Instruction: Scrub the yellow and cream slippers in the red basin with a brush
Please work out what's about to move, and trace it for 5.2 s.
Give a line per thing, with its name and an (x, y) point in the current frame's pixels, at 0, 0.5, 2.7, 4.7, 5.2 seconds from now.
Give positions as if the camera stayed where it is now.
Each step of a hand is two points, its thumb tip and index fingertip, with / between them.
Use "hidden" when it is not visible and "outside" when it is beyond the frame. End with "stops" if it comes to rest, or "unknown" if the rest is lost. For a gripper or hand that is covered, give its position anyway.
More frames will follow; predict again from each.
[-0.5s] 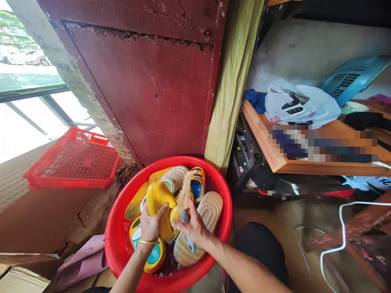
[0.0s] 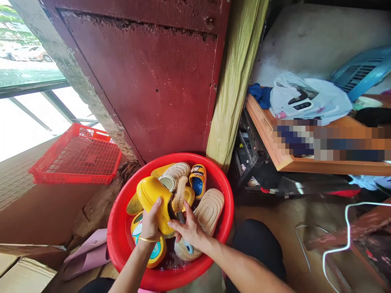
scrub brush with blue handle: (180, 208) (179, 199) (189, 194) (187, 188) (160, 210)
yellow clog with green charm: (149, 195) (138, 188) (127, 214) stops
yellow slipper with teal insole: (150, 243) (150, 243) (177, 208) (167, 212) (151, 204)
right hand: (168, 225)/(181, 202) (177, 219)/(182, 198) (196, 210)/(188, 200) (196, 206)/(190, 194) (182, 224)/(173, 213)

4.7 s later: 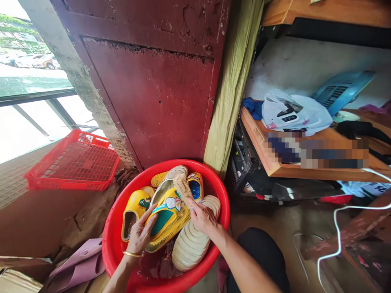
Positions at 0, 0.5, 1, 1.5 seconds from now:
scrub brush with blue handle: (185, 194) (158, 216) (192, 195) (188, 197)
yellow slipper with teal insole: (165, 217) (150, 210) (135, 203) (140, 209)
yellow slipper with blue insole: (171, 234) (171, 234) (171, 234) (176, 220)
right hand: (193, 212)/(188, 200) (179, 230)/(170, 218) (195, 211)/(194, 198) (193, 214)/(191, 200)

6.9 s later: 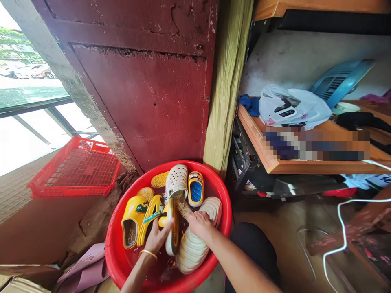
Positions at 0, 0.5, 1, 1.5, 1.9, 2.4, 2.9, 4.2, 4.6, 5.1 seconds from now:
scrub brush with blue handle: (185, 211) (184, 208) (176, 229) (184, 205) (185, 203) (173, 202) (207, 185) (209, 183) (213, 186) (208, 189)
yellow slipper with blue insole: (172, 226) (175, 220) (166, 222) (153, 224) (133, 218) (148, 216) (135, 223) (157, 213) stops
cream clog with ridged sole: (198, 236) (198, 236) (198, 236) (198, 236) (198, 236) (198, 236) (198, 236) (199, 236) (194, 237) (188, 237)
left hand: (171, 221)/(165, 216) (173, 236)/(170, 218) (174, 228)/(175, 225) (142, 217)/(140, 215) (108, 222)/(108, 211) (139, 219)/(140, 211) (132, 197)/(128, 200) (203, 240)/(196, 213) (196, 244)/(189, 218) (188, 229)/(184, 218)
right hand: (193, 221)/(188, 219) (197, 223)/(189, 213) (199, 242)/(186, 231) (197, 230)/(188, 215) (195, 226)/(188, 212) (188, 224)/(180, 208) (205, 201)/(210, 184) (209, 199)/(212, 181) (212, 200)/(215, 185) (208, 203)/(210, 187)

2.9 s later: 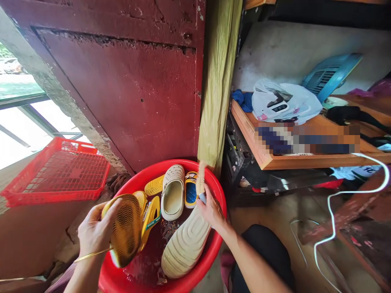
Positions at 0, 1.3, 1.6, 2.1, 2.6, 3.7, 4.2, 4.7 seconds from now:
scrub brush with blue handle: (201, 184) (203, 182) (208, 184) (202, 188) (193, 182) (171, 200) (179, 202) (189, 206)
yellow slipper with blue insole: (124, 228) (149, 215) stops
cream clog with ridged sole: (186, 242) (193, 237) (189, 238) (182, 239) (167, 241) hidden (157, 244) (173, 232)
left hand: (120, 201)/(116, 204) (199, 240)/(191, 213) (191, 244)/(184, 218) (182, 230)/(178, 219) (174, 221)/(171, 218) unknown
right hand: (200, 200)/(204, 183) (203, 198)/(207, 180) (206, 199)/(209, 184) (202, 202)/(204, 185) (196, 202)/(198, 186) (189, 216)/(173, 206) (195, 215)/(184, 205) (198, 223)/(190, 216)

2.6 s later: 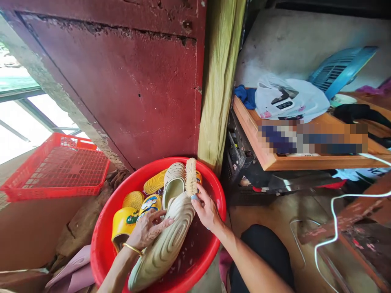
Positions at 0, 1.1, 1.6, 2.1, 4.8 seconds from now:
scrub brush with blue handle: (192, 181) (169, 200) (177, 201) (188, 204) (176, 207)
cream clog with ridged sole: (164, 243) hidden (152, 246) (169, 234) (147, 224)
right hand: (194, 201)/(197, 185) (187, 215)/(171, 206) (193, 214)/(182, 204) (197, 222)/(189, 215) (177, 229)/(172, 210)

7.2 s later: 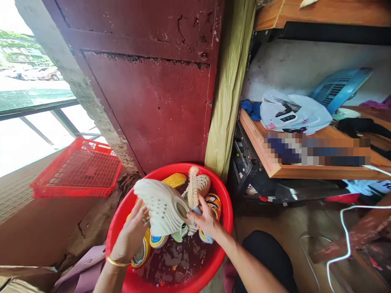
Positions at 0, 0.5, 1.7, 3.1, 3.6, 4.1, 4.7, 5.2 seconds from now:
scrub brush with blue handle: (195, 199) (193, 212) (181, 206) (183, 202) (195, 186) (206, 195) (199, 189) (166, 220)
yellow slipper with blue insole: (211, 210) (211, 210) (211, 210) (211, 210) (211, 210) (211, 210) (182, 227) (173, 225)
cream clog with ridged sole: (164, 208) (165, 227) (149, 227) hidden (151, 211) (147, 217) stops
left hand: (146, 211)/(148, 198) (168, 221)/(169, 211) (136, 229)/(140, 214) unknown
right hand: (187, 216)/(193, 196) (189, 218)/(187, 211) (193, 230)/(186, 215) (189, 225)/(181, 215) (201, 207)/(199, 192) (215, 217)/(210, 198) (202, 212)/(204, 191) (188, 228)/(178, 215)

